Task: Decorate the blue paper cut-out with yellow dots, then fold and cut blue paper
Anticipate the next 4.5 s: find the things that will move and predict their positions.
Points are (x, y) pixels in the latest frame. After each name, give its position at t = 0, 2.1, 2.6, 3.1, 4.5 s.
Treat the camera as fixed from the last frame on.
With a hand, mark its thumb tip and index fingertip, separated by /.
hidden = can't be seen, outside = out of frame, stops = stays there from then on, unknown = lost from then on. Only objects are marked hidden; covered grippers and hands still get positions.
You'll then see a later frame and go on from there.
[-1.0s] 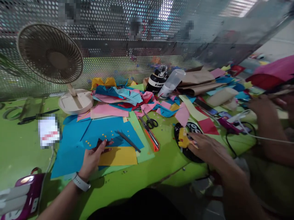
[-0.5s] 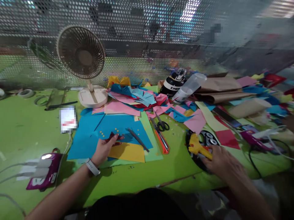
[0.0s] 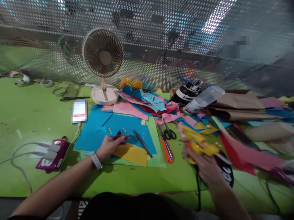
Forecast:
yellow glue gun: (198, 143) hidden hidden (144, 142) (197, 156)
blue paper cut-out with yellow dots: (118, 133) (119, 132) (119, 132) (120, 132) (115, 127)
left hand: (126, 136)/(126, 137) (127, 137)/(125, 138) (127, 138)/(126, 138) (128, 138)/(126, 139) (123, 131)/(121, 132)

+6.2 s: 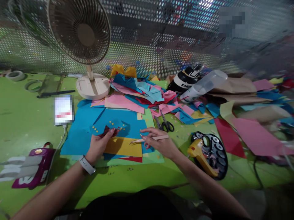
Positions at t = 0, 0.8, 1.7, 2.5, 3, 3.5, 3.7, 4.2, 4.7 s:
metal tweezers: (152, 139) (158, 144) (159, 158) (153, 151) stops
blue paper cut-out with yellow dots: (107, 126) (116, 133) stops
left hand: (116, 129)/(115, 130) (124, 139)/(122, 138) (125, 139)/(123, 138) (125, 140)/(124, 139) (125, 141)/(124, 139) (126, 141)/(124, 140) stops
right hand: (142, 138)/(141, 137) (146, 145)/(142, 142) (147, 155)/(140, 151) (139, 147)/(132, 143) (139, 148)/(131, 144) (139, 147)/(132, 141) (138, 146)/(131, 141) (139, 147)/(131, 143) (141, 147)/(134, 142)

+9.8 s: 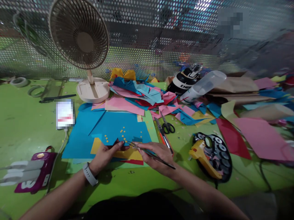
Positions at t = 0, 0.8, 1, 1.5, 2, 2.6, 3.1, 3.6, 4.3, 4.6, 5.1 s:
metal tweezers: (154, 156) (154, 157) (154, 156) (153, 142) (150, 139) (165, 132) (189, 116) (182, 94) (161, 90) (166, 94) (158, 122)
blue paper cut-out with yellow dots: (118, 136) (118, 136) (118, 136) (117, 139) (120, 142) (134, 134) (165, 105) (156, 90) (143, 88) (144, 92) (144, 92)
left hand: (125, 143)/(122, 145) (125, 143)/(122, 145) (124, 143)/(122, 145) (125, 145)/(126, 145) (128, 151)/(129, 148) (109, 134)/(107, 128) (113, 137)/(113, 131) (114, 138)/(115, 133) (116, 139)/(117, 135) (116, 138)/(117, 135) (100, 128)/(100, 124)
right hand: (141, 151)/(135, 147) (140, 151)/(135, 148) (142, 152)/(136, 147) (146, 144)/(140, 137) (136, 142)/(139, 133) (149, 129)/(153, 121) (175, 110)/(181, 105) (169, 90)/(176, 85) (156, 89)/(156, 86) (161, 94)/(161, 89) (147, 121)/(149, 115)

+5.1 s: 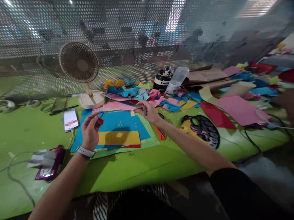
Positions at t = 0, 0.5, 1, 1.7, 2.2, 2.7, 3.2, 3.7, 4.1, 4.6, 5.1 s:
metal tweezers: (145, 109) (149, 112) (184, 95) (153, 113) (143, 113) (142, 112) (141, 103) (142, 100) (137, 107) (145, 121) (142, 123)
yellow paper strip: (118, 138) (118, 138) (118, 138) (118, 136) (119, 139) (119, 138) (117, 137) (117, 138) (110, 140) (130, 126) (130, 126)
blue paper sheet: (121, 125) (121, 125) (121, 125) (121, 125) (121, 125) (121, 124) (121, 116) (122, 104) (124, 127) (146, 157) (115, 166)
right hand: (136, 111)/(136, 106) (141, 116)/(140, 112) (171, 95)/(169, 92) (145, 116)/(143, 115) (137, 123)/(135, 112) (136, 118)/(132, 109) (139, 102)/(130, 98) (135, 106)/(127, 104) (125, 112)/(127, 99) (134, 122)/(134, 112) (146, 125)/(136, 117)

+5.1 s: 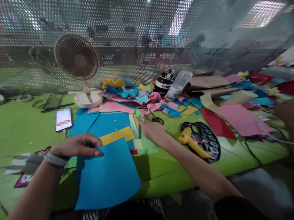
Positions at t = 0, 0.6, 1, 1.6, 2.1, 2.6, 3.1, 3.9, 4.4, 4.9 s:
blue paper sheet: (107, 174) (112, 162) (110, 164) (118, 149) (119, 143) (117, 139) (114, 137) stops
left hand: (102, 154)/(92, 156) (113, 142)/(111, 143) (114, 145)/(115, 146) (118, 170)/(122, 143) (112, 152)/(112, 155) (110, 142)/(107, 147) (110, 140)/(108, 136) (115, 159)/(116, 139) stops
right hand: (144, 129)/(134, 120) (135, 159)/(124, 161) (130, 159)/(131, 156) (128, 152)/(122, 152) (126, 149)/(124, 144) (127, 143)/(124, 131) (121, 169)/(116, 143) (120, 162)/(116, 140) (119, 161)/(116, 141) (120, 159)/(117, 140)

